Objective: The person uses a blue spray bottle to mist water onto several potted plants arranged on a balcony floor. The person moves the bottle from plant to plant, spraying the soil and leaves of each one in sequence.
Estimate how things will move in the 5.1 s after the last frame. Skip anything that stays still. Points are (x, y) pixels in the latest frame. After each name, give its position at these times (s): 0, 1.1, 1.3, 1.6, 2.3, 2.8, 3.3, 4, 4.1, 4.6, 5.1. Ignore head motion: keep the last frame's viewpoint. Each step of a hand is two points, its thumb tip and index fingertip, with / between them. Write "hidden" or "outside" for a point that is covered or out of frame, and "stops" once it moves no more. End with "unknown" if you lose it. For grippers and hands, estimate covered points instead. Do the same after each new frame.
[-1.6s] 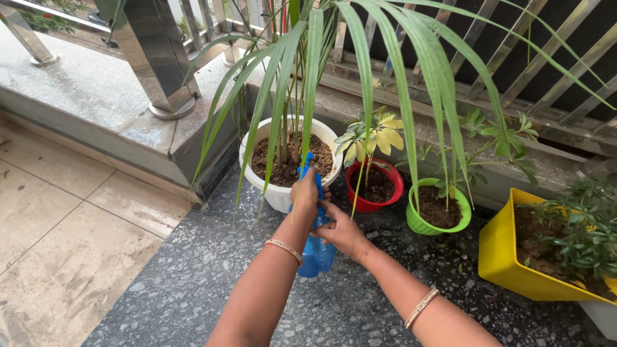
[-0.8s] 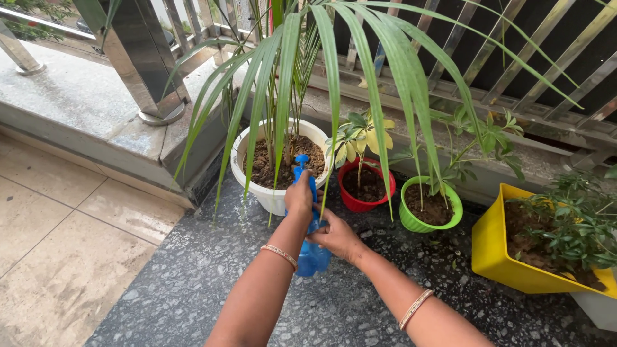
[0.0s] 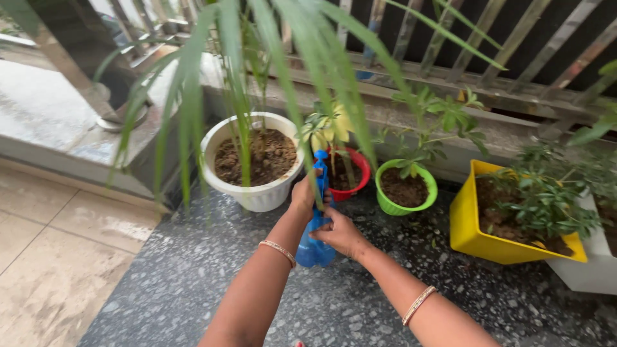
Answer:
blue spray bottle: (316, 220) (348, 231) (362, 234) (380, 242) (388, 245) (395, 245) (401, 249) (461, 281) (468, 282) (480, 283) (478, 280)
left hand: (316, 170)/(324, 182) (353, 189)/(355, 196) (370, 192)/(372, 206) (390, 201)/(392, 212) (402, 203)/(403, 214) (407, 199)/(411, 209) (416, 200)/(417, 212) (475, 232)/(475, 244) (481, 231)/(482, 245) (494, 232)/(494, 245) (495, 231)/(495, 247)
right hand: (310, 235)/(314, 204) (345, 246)/(351, 215) (354, 251)/(359, 222) (372, 255)/(377, 229) (380, 260)/(387, 232) (386, 260)/(398, 230) (392, 268)/(404, 238) (460, 283)/(456, 260) (467, 288)/(464, 260) (485, 296)/(491, 261) (511, 280)/(507, 265)

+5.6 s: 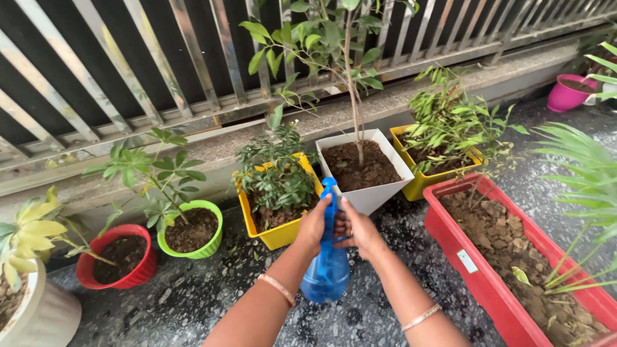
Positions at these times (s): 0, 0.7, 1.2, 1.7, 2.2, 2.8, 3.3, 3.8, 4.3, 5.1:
blue spray bottle: (326, 250) (341, 228) (368, 227) (365, 230) (365, 229) (363, 228) (366, 223) (378, 235) (375, 224) (367, 223)
left hand: (328, 197)/(338, 215) (355, 213)/(347, 208) (375, 241)/(361, 202) (373, 252)/(358, 208) (373, 256)/(359, 210) (375, 254)/(357, 210) (379, 253)/(359, 206) (386, 253)/(367, 204) (395, 258)/(366, 203) (393, 254)/(362, 207)
right hand: (345, 200)/(332, 221) (361, 189)/(349, 202) (371, 194)/(364, 202) (367, 194)/(360, 203) (367, 193)/(360, 203) (366, 191)/(359, 201) (367, 182)/(360, 194) (374, 184)/(367, 199) (376, 186)/(369, 195) (370, 188)/(363, 196)

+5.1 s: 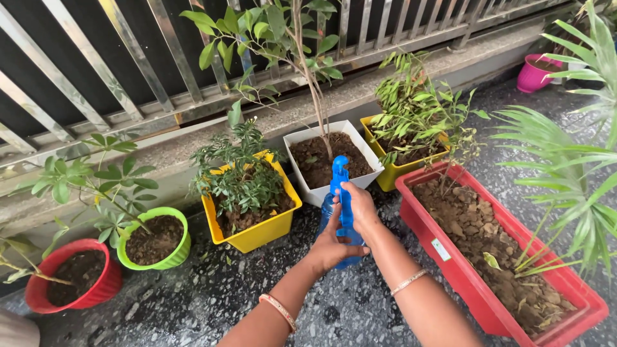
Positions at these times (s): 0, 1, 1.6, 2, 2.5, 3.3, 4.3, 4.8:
blue spray bottle: (342, 220) (411, 226) (433, 239) (429, 242) (428, 246) (390, 231) (338, 225) (341, 226)
left hand: (367, 252)/(336, 204) (425, 237)/(421, 221) (448, 250)/(442, 235) (448, 254)/(439, 239) (446, 255)/(436, 239) (405, 251)/(400, 234) (353, 240)/(354, 229) (349, 246)/(351, 234)
right hand: (344, 183)/(338, 192) (427, 178)/(411, 190) (445, 195)/(430, 202) (446, 200)/(430, 208) (444, 203)/(429, 211) (406, 194)/(395, 200) (353, 191)/(342, 201) (348, 191)/(340, 201)

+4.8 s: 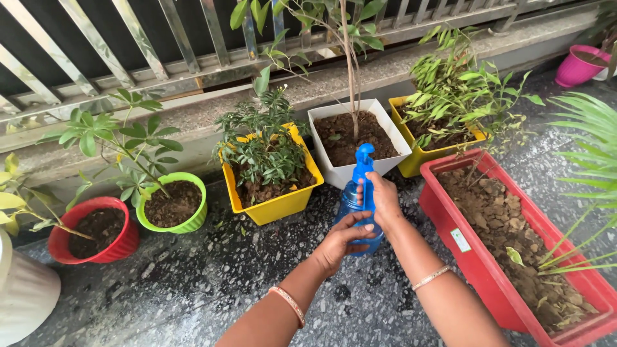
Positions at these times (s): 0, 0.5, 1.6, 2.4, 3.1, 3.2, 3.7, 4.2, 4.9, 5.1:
blue spray bottle: (361, 205) (358, 209) (320, 233) (300, 238) (278, 240) (276, 242) (242, 243) (214, 242) (212, 254) (210, 255)
left hand: (370, 225)/(371, 214) (368, 230)/(369, 217) (323, 211)/(320, 212) (303, 221)/(297, 216) (274, 233)/(266, 219) (272, 234)/(265, 220) (227, 222)/(239, 230) (186, 221)/(203, 230) (195, 221)/(203, 234) (193, 221)/(202, 234)
right hand: (370, 171)/(361, 181) (364, 176)/(355, 186) (319, 196)/(314, 204) (301, 194)/(297, 205) (279, 187)/(274, 201) (276, 191)/(271, 203) (233, 207)/(233, 220) (208, 228)/(204, 230) (209, 238)/(204, 223) (208, 239)/(201, 222)

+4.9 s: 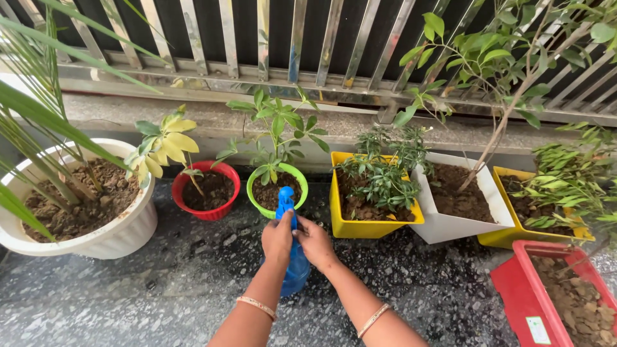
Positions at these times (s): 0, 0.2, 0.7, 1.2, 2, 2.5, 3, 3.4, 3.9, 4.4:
blue spray bottle: (291, 248) (290, 248) (290, 248) (286, 252) (234, 231) (236, 229) (234, 232) (211, 225) (167, 230) (166, 232)
left hand: (289, 213)/(286, 226) (288, 212)/(286, 226) (286, 209)/(285, 223) (282, 213)/(285, 222) (235, 181)/(241, 190) (235, 185)/(237, 195) (232, 186)/(237, 197) (207, 176)/(208, 191) (159, 177)/(162, 197) (160, 183)/(161, 198)
right hand: (294, 232)/(291, 216) (293, 233)/(289, 215) (291, 233)/(288, 216) (288, 233)/(287, 213) (235, 217)/(233, 187) (234, 219)/(233, 190) (233, 220)/(233, 190) (216, 212)/(208, 182) (182, 221)/(164, 180) (176, 224)/(167, 183)

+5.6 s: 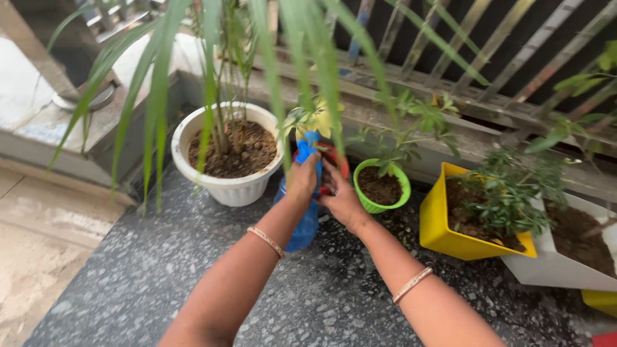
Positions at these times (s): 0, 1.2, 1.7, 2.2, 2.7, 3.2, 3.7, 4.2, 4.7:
blue spray bottle: (301, 198) (448, 266) (453, 276) (483, 288) (549, 293) (577, 308) (571, 305) (572, 308) (585, 326)
left hand: (316, 158)/(311, 162) (475, 219)/(469, 228) (471, 232)/(458, 235) (504, 237)/(499, 248) (564, 252)/(559, 267) (580, 296)/(580, 276) (588, 320)/(584, 285) (592, 326)/(587, 289) outside/(596, 312)
right hand: (314, 200)/(321, 161) (475, 252)/(480, 221) (479, 266)/(482, 233) (505, 274)/(514, 238) (570, 280)/outside (603, 283)/outside (609, 281)/outside (608, 284)/outside (612, 295)/outside

